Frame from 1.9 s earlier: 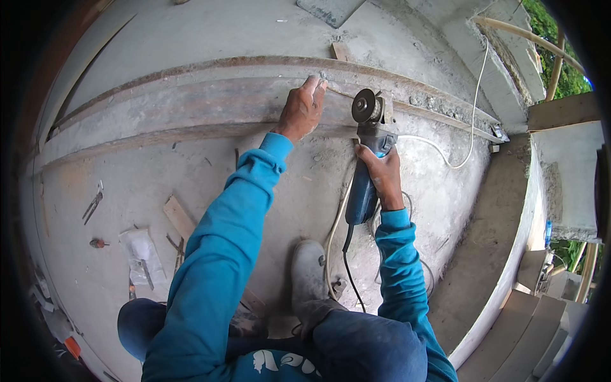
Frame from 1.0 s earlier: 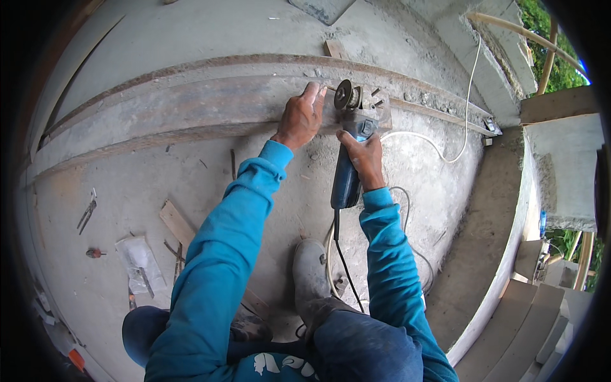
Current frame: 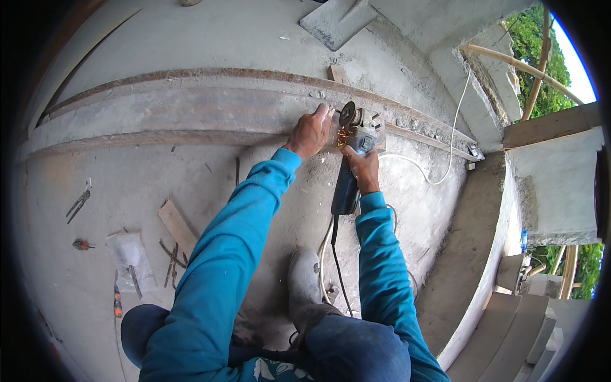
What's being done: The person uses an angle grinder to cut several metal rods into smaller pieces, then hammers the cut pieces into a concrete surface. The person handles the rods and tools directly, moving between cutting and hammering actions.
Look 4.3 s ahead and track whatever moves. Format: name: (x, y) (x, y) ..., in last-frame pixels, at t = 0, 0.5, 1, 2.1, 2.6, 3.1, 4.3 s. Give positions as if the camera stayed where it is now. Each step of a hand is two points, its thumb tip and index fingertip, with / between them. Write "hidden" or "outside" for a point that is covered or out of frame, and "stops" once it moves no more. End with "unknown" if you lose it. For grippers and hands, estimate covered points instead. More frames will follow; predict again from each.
blue angle grinder: (354, 155) (358, 156) (366, 157) (366, 154) (363, 150) (400, 175) (384, 194)
long bent metal rod: (336, 111) (336, 114) (345, 116) (342, 110) (340, 107) (341, 109) (192, 193)
left hand: (332, 115)/(327, 114) (333, 117)/(328, 115) (345, 128)/(342, 118) (345, 122)/(338, 113) (343, 120)/(337, 113) (335, 105)/(329, 102) (201, 164)/(188, 175)
right hand: (342, 148)/(354, 151) (347, 149)/(356, 146) (358, 153)/(366, 149) (359, 146)/(363, 142) (357, 145)/(360, 140) (396, 167)/(400, 162) (383, 184)/(383, 182)

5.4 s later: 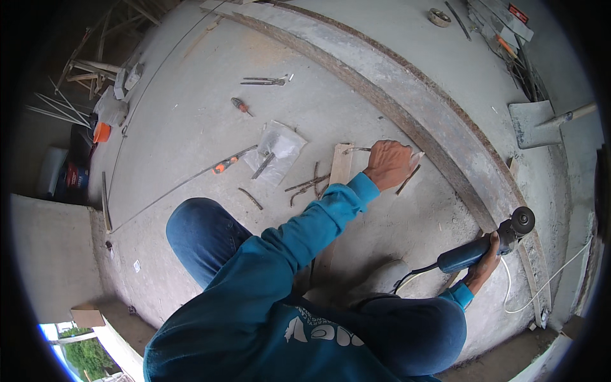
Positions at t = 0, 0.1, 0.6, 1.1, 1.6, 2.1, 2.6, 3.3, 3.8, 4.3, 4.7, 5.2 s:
blue angle grinder: (490, 244) (488, 247) (492, 247) (486, 242) (481, 243) (472, 239) (469, 238) (450, 238) (432, 236) (432, 241) (430, 235) (432, 235)
long bent metal rod: (374, 150) (373, 152) (383, 206) (355, 134) (334, 173) (356, 173) (363, 176) (382, 179) (393, 187) (402, 196) stops
left hand: (414, 162)/(401, 163) (417, 171)/(402, 170) (394, 184)/(386, 185) (356, 127)/(356, 137) (332, 159)/(330, 161) (349, 172)/(345, 175) (356, 180)/(356, 174) (380, 176)/(378, 182) (395, 189)/(386, 190) (404, 197)/(392, 199) (405, 192)/(395, 193) (404, 194)/(397, 193)
right hand: (497, 232)/(489, 234) (496, 235)/(488, 237) (501, 237)/(494, 236) (493, 232)/(485, 236) (486, 234)/(479, 237) (475, 231)/(470, 233) (468, 229)/(466, 231) (442, 236)/(451, 229) (425, 232)/(434, 225) (425, 236)/(433, 231) (422, 231)/(430, 225) (424, 231)/(434, 226)

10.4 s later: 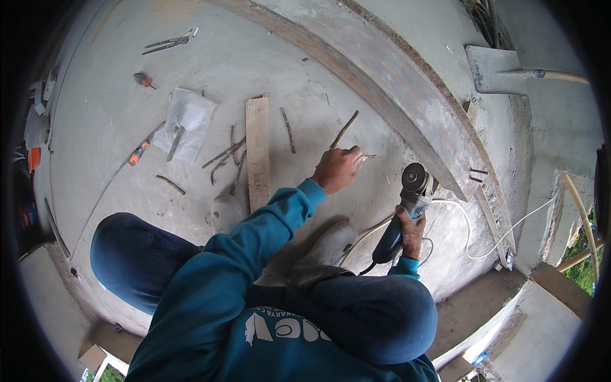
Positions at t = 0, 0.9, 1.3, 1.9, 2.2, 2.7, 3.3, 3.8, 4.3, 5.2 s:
blue angle grinder: (408, 210) (411, 236) (410, 240) (408, 231) (404, 230) (393, 219) (406, 233) (402, 229) (403, 231) (398, 231)
long bent metal rod: (360, 157) (341, 137) (343, 150) (298, 89) (307, 85) (339, 128) (383, 98) (356, 93) (332, 92) (334, 90)
left hand: (362, 160)/(355, 161) (345, 132)/(333, 136) (346, 158)/(338, 157) (301, 91)/(298, 105) (303, 84)/(305, 102) (340, 133)/(331, 136) (378, 114)/(370, 117) (354, 84)/(351, 105) (328, 89)/(328, 93) (337, 89)/(333, 87)
right hand: (398, 208)/(406, 201) (406, 233)/(410, 230) (405, 236)/(408, 234) (404, 227)/(406, 223) (399, 228)/(403, 222) (386, 217)/(392, 209) (400, 229)/(402, 225) (398, 225)/(401, 221) stops

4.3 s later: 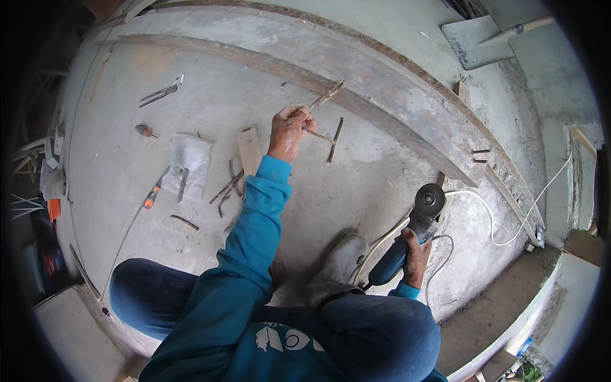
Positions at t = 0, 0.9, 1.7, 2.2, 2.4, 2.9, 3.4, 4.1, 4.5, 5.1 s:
blue angle grinder: (413, 232) (408, 234) (412, 231) (411, 231) (410, 231) (410, 232) (401, 228) (392, 223) (380, 206) (383, 205)
long bent metal rod: (310, 109) (313, 107) (307, 141) (312, 142) (299, 151) (316, 147) (326, 167) (342, 154) (336, 153) (340, 168)
left hand: (305, 108)/(307, 111) (314, 105)/(311, 104) (300, 140)/(306, 141) (311, 135)/(312, 144) (310, 161)/(298, 158) (323, 151)/(320, 142) (303, 158)/(291, 151) (329, 165)/(328, 160) (321, 165)/(322, 165) (327, 179)/(327, 171)
right hand: (406, 230)/(409, 225) (404, 228)/(409, 221) (406, 230)/(412, 225) (405, 230)/(411, 224) (402, 230)/(410, 223) (402, 232)/(408, 224) (394, 226)/(401, 220) (383, 223)/(392, 212) (368, 209)/(379, 197) (371, 207)/(381, 195)

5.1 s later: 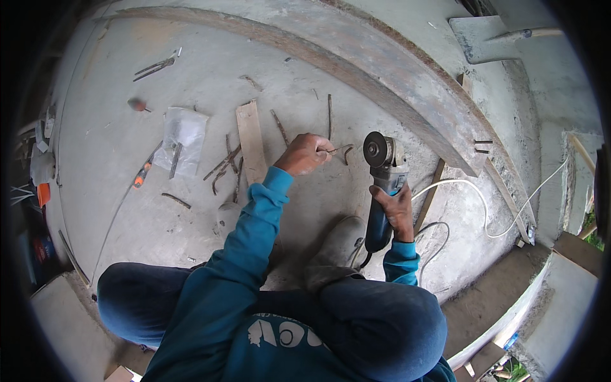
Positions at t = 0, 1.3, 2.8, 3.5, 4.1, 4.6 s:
blue angle grinder: (386, 187) (385, 192) (389, 204) (393, 192) (395, 182) (394, 179)
long bent metal rod: (343, 147) (346, 154) (353, 170) (361, 152) stops
left hand: (329, 157)/(329, 150) (330, 165)/(332, 163) (327, 153)/(314, 156) (337, 135)/(336, 131) (347, 136)/(346, 132) (350, 136)/(350, 132)
right hand: (373, 188)/(384, 177) (373, 193)/(380, 180) (377, 208)/(388, 194) (380, 195)/(391, 182) (383, 184)/(394, 170) (381, 183)/(387, 170)

